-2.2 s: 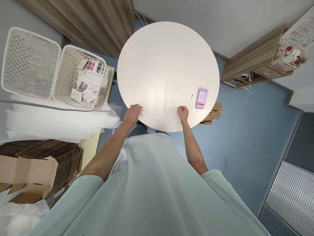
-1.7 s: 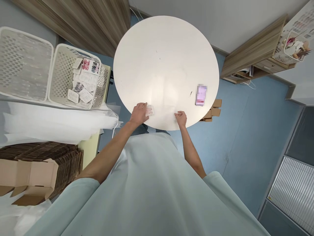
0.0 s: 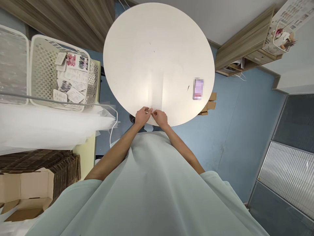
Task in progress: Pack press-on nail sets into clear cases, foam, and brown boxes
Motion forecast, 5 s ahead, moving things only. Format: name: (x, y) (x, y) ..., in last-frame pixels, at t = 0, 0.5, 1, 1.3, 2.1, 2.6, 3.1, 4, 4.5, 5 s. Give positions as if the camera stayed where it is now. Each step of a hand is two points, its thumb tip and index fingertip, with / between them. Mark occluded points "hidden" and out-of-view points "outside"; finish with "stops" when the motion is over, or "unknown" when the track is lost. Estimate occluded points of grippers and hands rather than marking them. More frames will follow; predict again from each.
white foam wrap sheet: (157, 98) (155, 97) (155, 98) (155, 96) (157, 97) (155, 98) (154, 96) (153, 92) (154, 99) (154, 100)
left hand: (151, 109)/(150, 109) (149, 110)/(150, 110) (150, 109)/(149, 111) (150, 109)/(149, 110) (154, 119)/(158, 110) (154, 118)/(158, 111) (156, 110)/(153, 107) (151, 107)/(155, 99) (154, 117)/(155, 107) (153, 109)/(151, 108)
right hand: (152, 112)/(152, 116) (155, 114)/(155, 115) (159, 111)/(160, 111) (158, 110)/(160, 111) (158, 112)/(161, 113) (164, 118)/(157, 112) (159, 109)/(158, 107) (159, 104)/(153, 101) (157, 115)/(155, 108) (158, 109)/(158, 106)

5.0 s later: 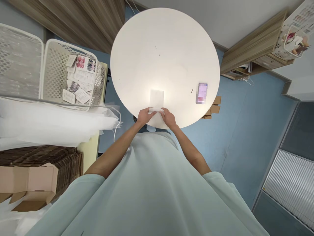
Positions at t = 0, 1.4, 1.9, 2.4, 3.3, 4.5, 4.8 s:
white foam wrap sheet: (156, 102) (157, 112) (156, 107) (155, 105) (148, 111) (137, 107) (136, 107)
left hand: (156, 112)/(154, 110) (154, 121)/(156, 113) (155, 111)/(154, 110) (154, 108)/(152, 109) (141, 112)/(141, 107) (136, 121)/(135, 115) (123, 129)/(121, 122)
right hand: (161, 112)/(161, 108) (157, 121)/(156, 114) (158, 111)/(159, 107) (160, 107)/(158, 100) (149, 113)/(148, 109) (156, 116)/(154, 115) (148, 120)/(146, 120)

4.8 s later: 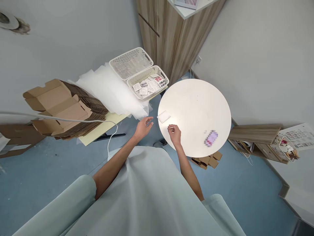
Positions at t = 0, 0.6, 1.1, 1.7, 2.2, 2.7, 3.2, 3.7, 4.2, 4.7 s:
brown cardboard mailer box: (58, 109) (58, 109) (58, 109) (59, 107) (48, 105) (70, 91) (165, 111) (189, 126) (186, 126) (184, 127)
left hand: (152, 122)/(153, 118) (95, 116)/(95, 110) (88, 121)/(91, 116) (81, 119)/(89, 114) (64, 114)/(74, 107) (68, 103)/(79, 92) (163, 127)/(175, 126) (182, 139)/(188, 141) (172, 135)/(179, 132) (169, 130)/(173, 130)
right hand: (170, 128)/(168, 127) (125, 125)/(127, 125) (96, 121)/(96, 121) (92, 124)/(90, 122) (96, 127)/(94, 123) (104, 90)/(116, 92) (189, 126)/(191, 123) (199, 139)/(199, 139) (193, 142)/(193, 141) (190, 130)/(192, 128)

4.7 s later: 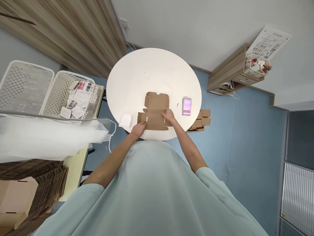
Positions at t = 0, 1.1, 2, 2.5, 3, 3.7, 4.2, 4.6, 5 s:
left hand: (143, 128)/(148, 124) (145, 123)/(145, 116) (145, 124)/(144, 123) (148, 122)/(145, 119) (147, 123)/(145, 122) (146, 123)/(145, 123) (146, 125)/(145, 124) (148, 124)/(146, 124) (149, 124)/(148, 124)
right hand: (162, 113)/(164, 110) (160, 126)/(162, 114) (159, 127)/(162, 113) (159, 128)/(161, 113) (159, 128)/(162, 113) (171, 123)/(170, 124) (163, 122)/(165, 123) (168, 123)/(167, 124) (168, 123)/(169, 125)

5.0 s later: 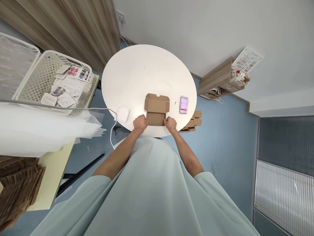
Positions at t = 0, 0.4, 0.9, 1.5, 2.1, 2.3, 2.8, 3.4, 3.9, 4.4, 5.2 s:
white foam wrap sheet: (123, 114) (123, 113) (122, 115) (145, 118) (155, 119) (156, 119) (156, 118) (156, 118) (156, 118) (156, 114) hidden
left hand: (147, 119)/(145, 120) (131, 114)/(124, 109) (126, 116)/(118, 114) (146, 119)/(138, 120) (154, 119)/(150, 119) (153, 119)/(152, 119) (152, 122)/(152, 119) (149, 107)/(141, 98) (153, 106)/(146, 97) (151, 111)/(148, 102) (146, 123)/(148, 123)
right hand: (165, 120)/(166, 122) (163, 116)/(163, 119) (151, 113)/(152, 117) (155, 119)/(158, 121) (158, 120)/(159, 120) (159, 121)/(159, 120) (159, 122)/(157, 119) (165, 105)/(169, 102) (166, 105)/(169, 101) (166, 114)/(168, 107) (166, 125)/(163, 123)

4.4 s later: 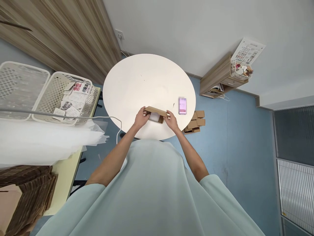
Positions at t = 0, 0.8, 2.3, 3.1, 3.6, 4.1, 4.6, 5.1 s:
brown cardboard mailer box: (156, 114) (156, 119) (156, 120) (158, 124) (158, 124) (158, 124) (159, 126) (160, 127)
left hand: (149, 115)/(146, 106) (146, 127)/(148, 127) (147, 126)/(148, 122) (148, 123)/(148, 121) (148, 125)/(147, 123) (149, 122)/(149, 124) (152, 132)/(151, 131) (152, 130)/(150, 129)
right hand: (164, 116)/(166, 110) (165, 127)/(163, 126) (165, 126)/(164, 122) (169, 124)/(167, 124) (167, 127)/(167, 127) (168, 125)/(167, 125) (168, 132)/(168, 131) (168, 131)/(167, 133)

